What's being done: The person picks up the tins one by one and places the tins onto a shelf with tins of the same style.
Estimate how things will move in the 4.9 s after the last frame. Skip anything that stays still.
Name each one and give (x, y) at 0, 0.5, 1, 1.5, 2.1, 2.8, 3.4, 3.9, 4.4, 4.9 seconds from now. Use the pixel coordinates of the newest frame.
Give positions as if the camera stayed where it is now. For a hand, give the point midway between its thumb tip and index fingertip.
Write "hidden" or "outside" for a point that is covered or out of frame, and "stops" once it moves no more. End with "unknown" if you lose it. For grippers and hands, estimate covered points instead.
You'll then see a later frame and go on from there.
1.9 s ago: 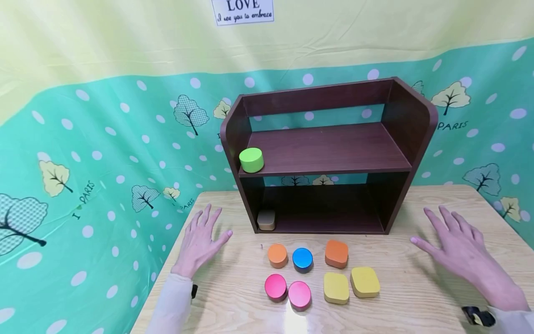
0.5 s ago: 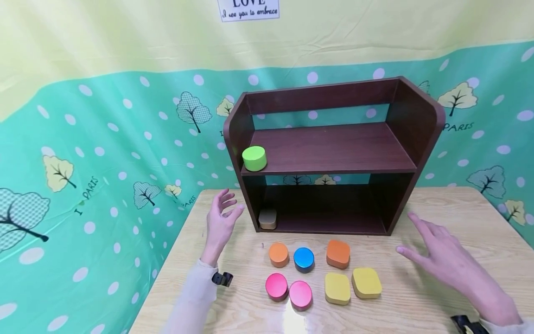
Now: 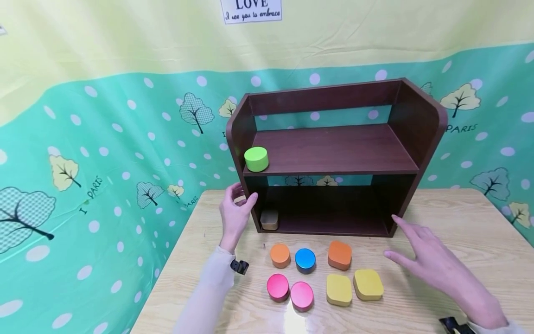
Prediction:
blue round tin: (305, 261) (305, 261) (305, 261) (305, 261) (305, 261) (305, 260) (303, 257) (303, 252) (302, 249) (299, 241)
right hand: (388, 236) (359, 241) (326, 249) (313, 253) (305, 260) (300, 265) (299, 260) (297, 255) (298, 252) (294, 244)

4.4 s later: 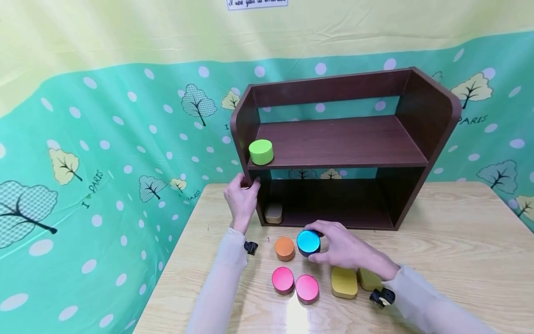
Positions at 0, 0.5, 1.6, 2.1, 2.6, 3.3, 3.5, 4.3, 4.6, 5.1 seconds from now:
blue round tin: (308, 243) (305, 235) (304, 217) (301, 200) (299, 181) (294, 160) (292, 154) (288, 150) stops
right hand: (303, 246) (300, 239) (298, 221) (296, 203) (293, 184) (289, 162) (288, 155) (284, 149) (284, 149) (290, 147)

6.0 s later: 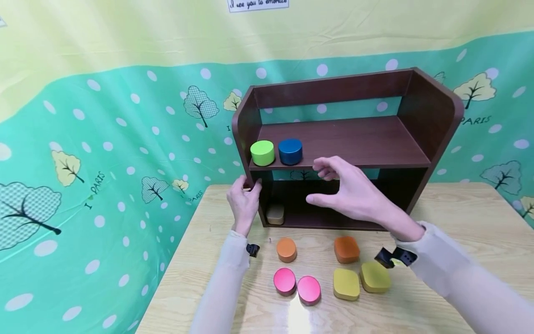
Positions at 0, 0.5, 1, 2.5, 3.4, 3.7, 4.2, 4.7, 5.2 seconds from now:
red round tin: (309, 290) (309, 290) (309, 290) (309, 290) (308, 289) (308, 290) (308, 290) (309, 286) (311, 279)
right hand: (309, 182) (307, 218) (307, 248) (302, 289) (301, 295) (302, 296) (302, 298) (302, 294) (304, 287)

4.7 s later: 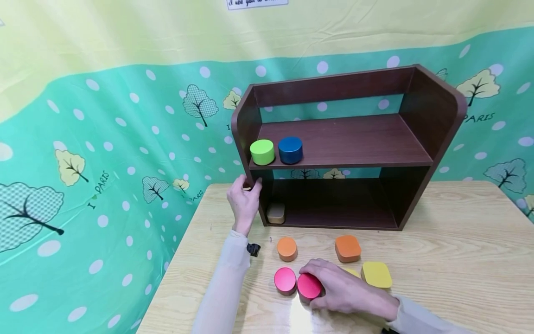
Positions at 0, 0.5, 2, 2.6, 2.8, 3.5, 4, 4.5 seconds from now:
red round tin: (310, 287) (312, 279) (317, 243) (321, 230) (325, 222) (324, 200) (324, 186) (327, 172)
right hand: (302, 294) (304, 287) (311, 249) (315, 234) (318, 228) (316, 203) (316, 188) (319, 173)

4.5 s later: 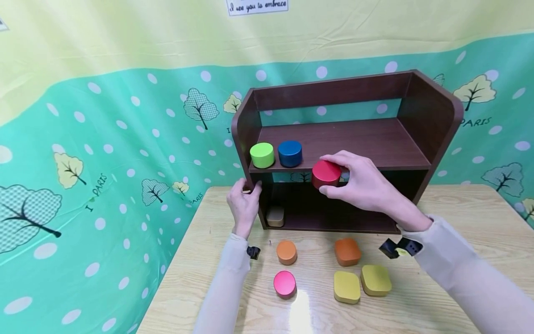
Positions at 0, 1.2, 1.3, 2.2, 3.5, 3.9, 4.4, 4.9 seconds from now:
red round tin: (326, 174) (323, 154) stops
right hand: (319, 176) (317, 154) (317, 154) (316, 153) (335, 160) (338, 170) (340, 194) (331, 215)

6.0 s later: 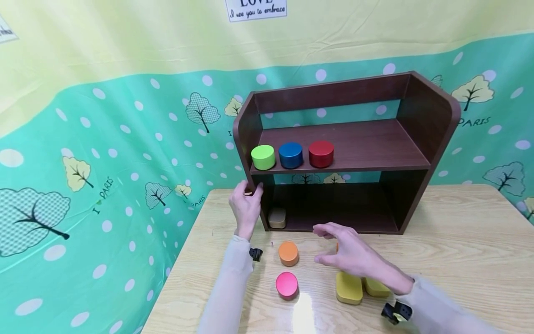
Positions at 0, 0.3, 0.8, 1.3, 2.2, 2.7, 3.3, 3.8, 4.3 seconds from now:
right hand: (311, 246) (307, 246) (302, 249) (299, 254) (293, 258) (290, 255) (289, 256) stops

